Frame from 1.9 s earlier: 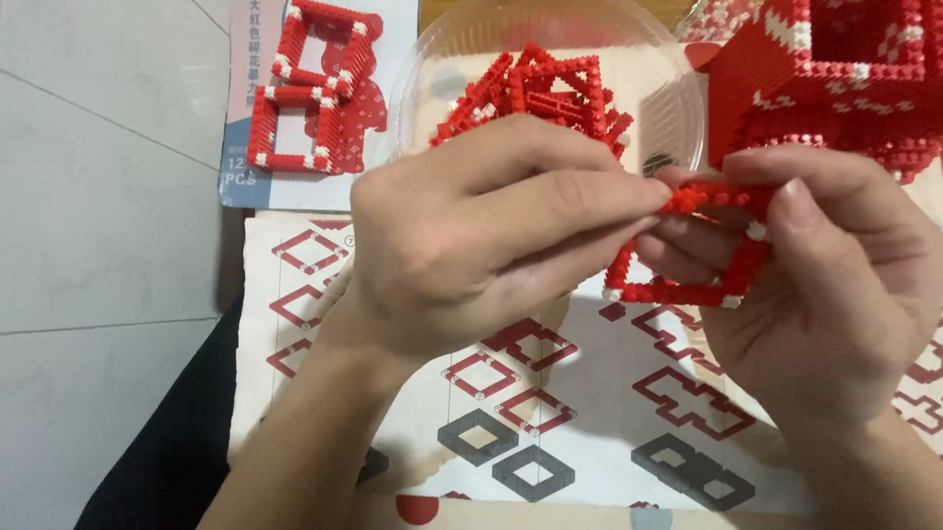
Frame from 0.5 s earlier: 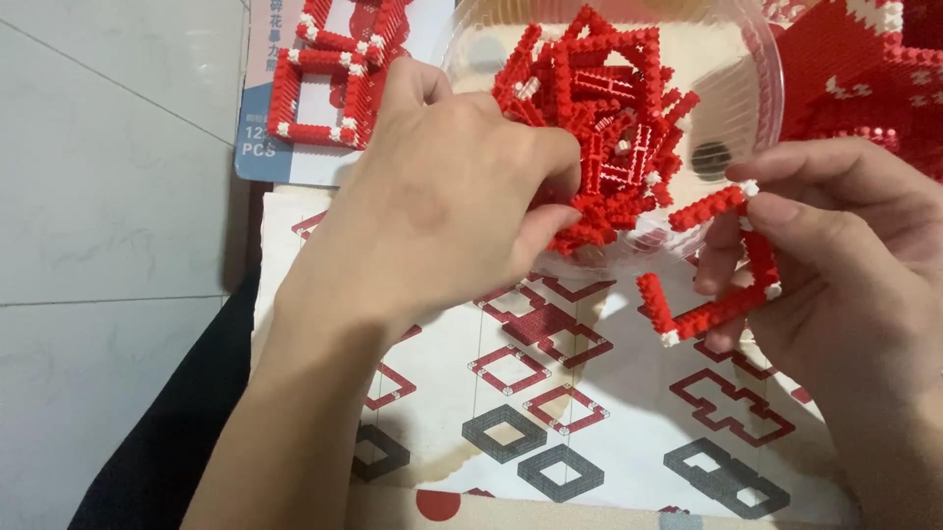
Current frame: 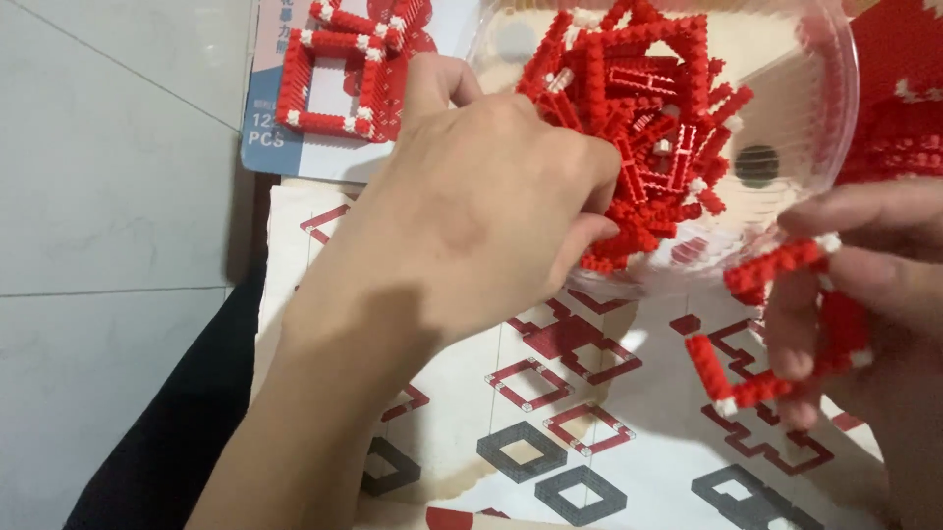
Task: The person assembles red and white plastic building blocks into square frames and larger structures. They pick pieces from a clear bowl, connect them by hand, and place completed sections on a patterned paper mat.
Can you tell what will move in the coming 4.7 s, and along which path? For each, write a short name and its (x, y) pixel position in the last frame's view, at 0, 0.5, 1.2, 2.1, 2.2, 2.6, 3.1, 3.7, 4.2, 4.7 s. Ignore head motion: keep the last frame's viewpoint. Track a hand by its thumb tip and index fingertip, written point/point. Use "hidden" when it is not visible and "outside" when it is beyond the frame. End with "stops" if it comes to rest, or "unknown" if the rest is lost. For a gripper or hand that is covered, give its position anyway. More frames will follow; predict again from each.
red and white square block frame: (781, 324) (779, 357) (811, 270) (937, 197) (938, 197) outside outside (898, 230) outside outside
left hand: (601, 216)/(563, 245) (616, 154)/(665, 148) (673, 215)/(656, 222) (552, 141)/(581, 187) (570, 169)/(577, 193) (567, 136)/(575, 157) (570, 151)/(563, 155) (695, 185)/(682, 177) outside outside
right hand: (833, 262)/(798, 221) (864, 333)/(793, 255) (836, 258)/(779, 259) outside outside outside outside outside outside outside

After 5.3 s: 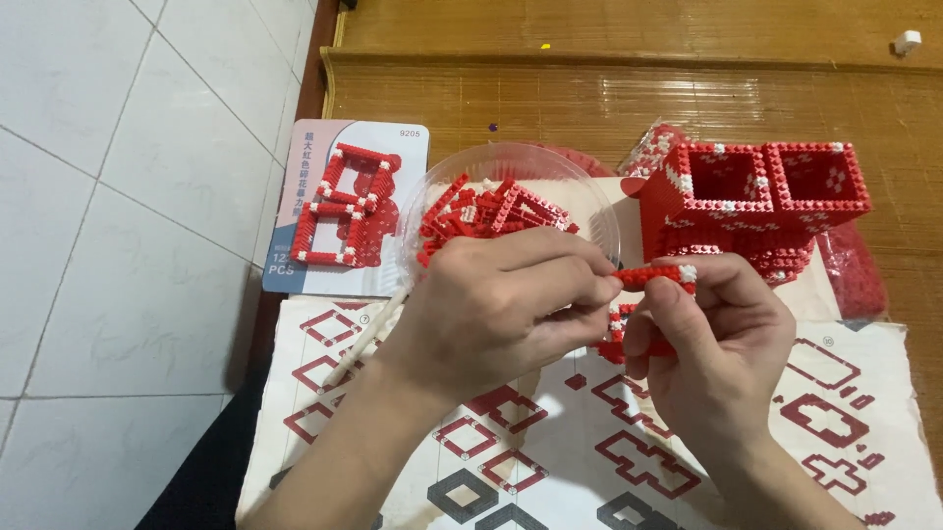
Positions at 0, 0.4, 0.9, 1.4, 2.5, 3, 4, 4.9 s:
red and white square block frame: (651, 306) (666, 316) (668, 309) (654, 363) (645, 324) (643, 324) (647, 337) (654, 348)
left hand: (614, 289)/(596, 301) (626, 287)/(630, 296) (394, 251)/(384, 267) (311, 318)/(349, 342) (475, 273)/(492, 301) (538, 267)/(536, 276) (604, 318)/(600, 306) (600, 329)/(613, 313)
right hand: (658, 284)/(663, 283) (640, 297)/(670, 266) (653, 280)/(675, 257) (670, 312)/(664, 285) (678, 292)/(658, 266) (666, 307)/(657, 273) (649, 309)/(649, 293) (652, 319)/(654, 299)

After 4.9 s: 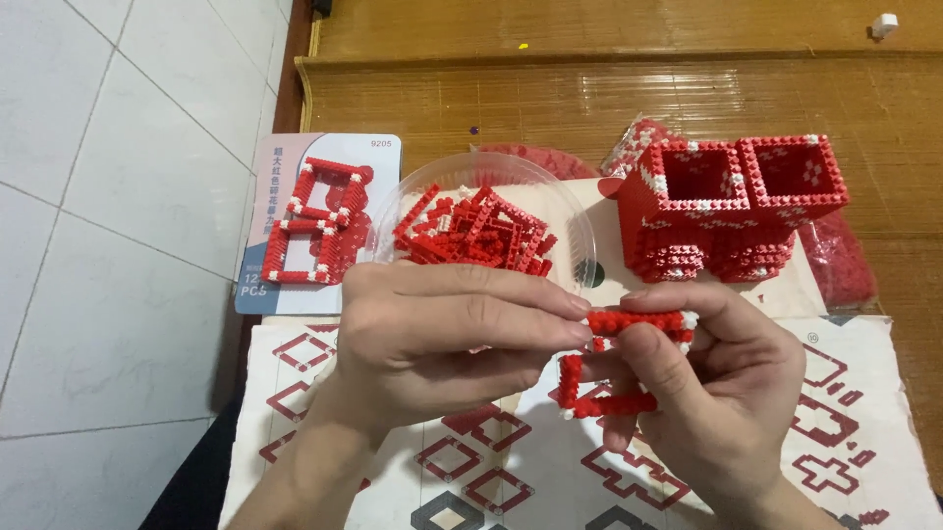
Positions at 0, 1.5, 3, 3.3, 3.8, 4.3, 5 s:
red and white square block frame: (626, 362) (625, 336) (680, 293) (667, 301) (652, 313) (621, 334) (574, 364)
left hand: (564, 349)/(576, 333) (581, 323)/(579, 312) (502, 264)/(498, 265) (471, 277)/(478, 302) (462, 276)/(466, 295) (478, 244)/(492, 262) (513, 344)/(502, 306)
right hand: (627, 329)/(629, 307) (632, 305)/(636, 292) (739, 287)/(703, 269) (720, 292)/(681, 262) (688, 267)/(645, 256) (640, 282)/(612, 244) (637, 317)/(598, 263)

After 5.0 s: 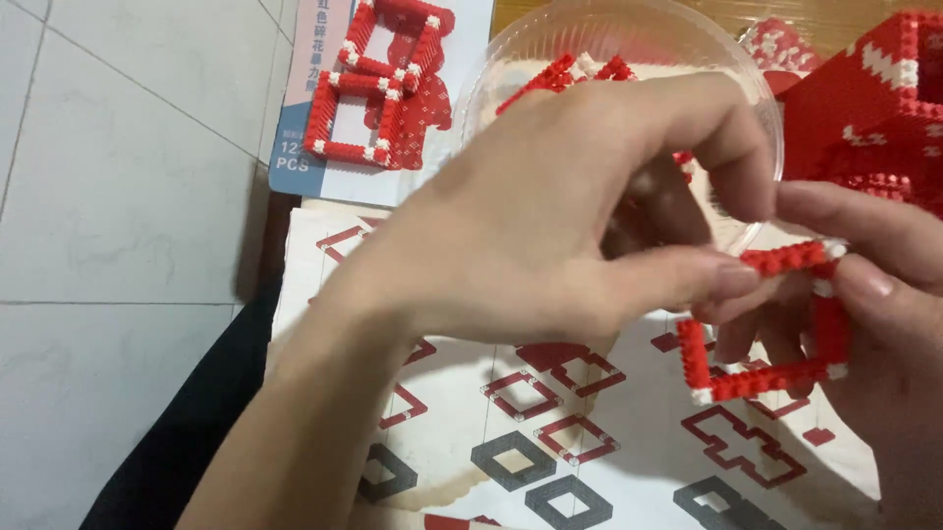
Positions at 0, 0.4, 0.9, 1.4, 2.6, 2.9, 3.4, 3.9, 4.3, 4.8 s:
red and white square block frame: (766, 321) (775, 282) (810, 370) outside (909, 241) (913, 254) (882, 257) (898, 293) outside outside
left hand: (743, 286)/(744, 222) (721, 299)/(709, 247) (827, 291)/(807, 241) (596, 142)/(640, 139) (563, 190)/(566, 230) (583, 220)/(568, 258) (544, 200)/(560, 233) (753, 216)/(803, 213) (914, 267)/outside outside
right hand: (846, 266)/(777, 183) (730, 389)/(798, 151) (690, 413)/(854, 266) outside (924, 211)/(928, 186) (931, 219)/(930, 185) (887, 227)/(910, 198) (875, 269)/(916, 237) (782, 308)/(899, 212) (879, 292)/outside

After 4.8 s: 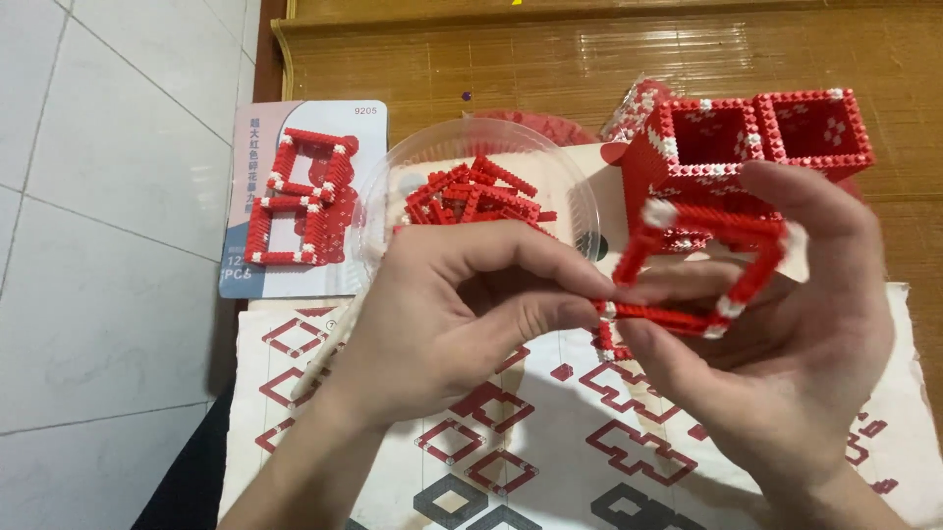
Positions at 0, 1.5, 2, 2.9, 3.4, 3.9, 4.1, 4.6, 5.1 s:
red and white square block frame: (697, 268) (702, 281) (561, 154) (556, 167) (665, 217) (677, 228) (674, 221) stops
left hand: (594, 312)/(604, 287) (601, 304)/(600, 282) (499, 215)/(506, 218) (510, 207)/(457, 187) (539, 262)/(466, 252) (550, 279)/(462, 246) (548, 277)/(450, 245) (544, 273)/(442, 233) (553, 275)/(445, 258)
right hand: (622, 321)/(751, 175) (637, 309)/(707, 253) (543, 227)/(611, 99) (540, 207)/(616, 84) (601, 246)/(713, 158) (610, 261)/(792, 168) (607, 252)/(762, 154) (600, 249)/(728, 147) (606, 247)/(745, 149)

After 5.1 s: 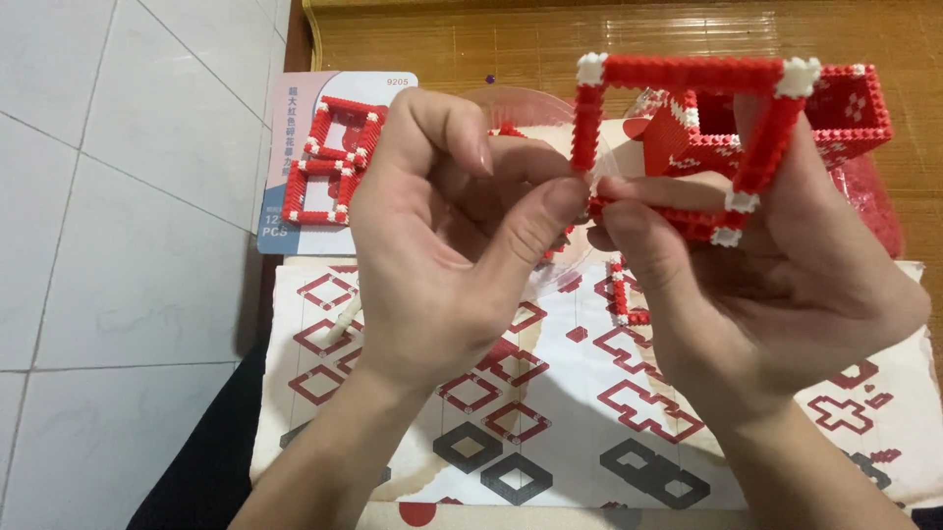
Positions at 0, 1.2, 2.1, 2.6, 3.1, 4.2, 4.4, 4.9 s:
red and white square block frame: (688, 150) (686, 158) (639, 157) (694, 259) (611, 365) (597, 327) (621, 323) (652, 311)
left hand: (578, 196)/(483, 180) (571, 194)/(470, 177) (567, 207)/(486, 188) (591, 246)/(531, 281) (449, 246)/(459, 277) (439, 239)/(448, 262) (516, 239)/(518, 243) (563, 235)/(576, 223)
right hand: (625, 191)/(756, 92) (625, 194)/(764, 95) (610, 183)/(716, 87) (662, 282)/(709, 264) (649, 360)/(592, 341) (603, 323)/(602, 291) (623, 316)/(615, 278) (640, 280)/(638, 238)

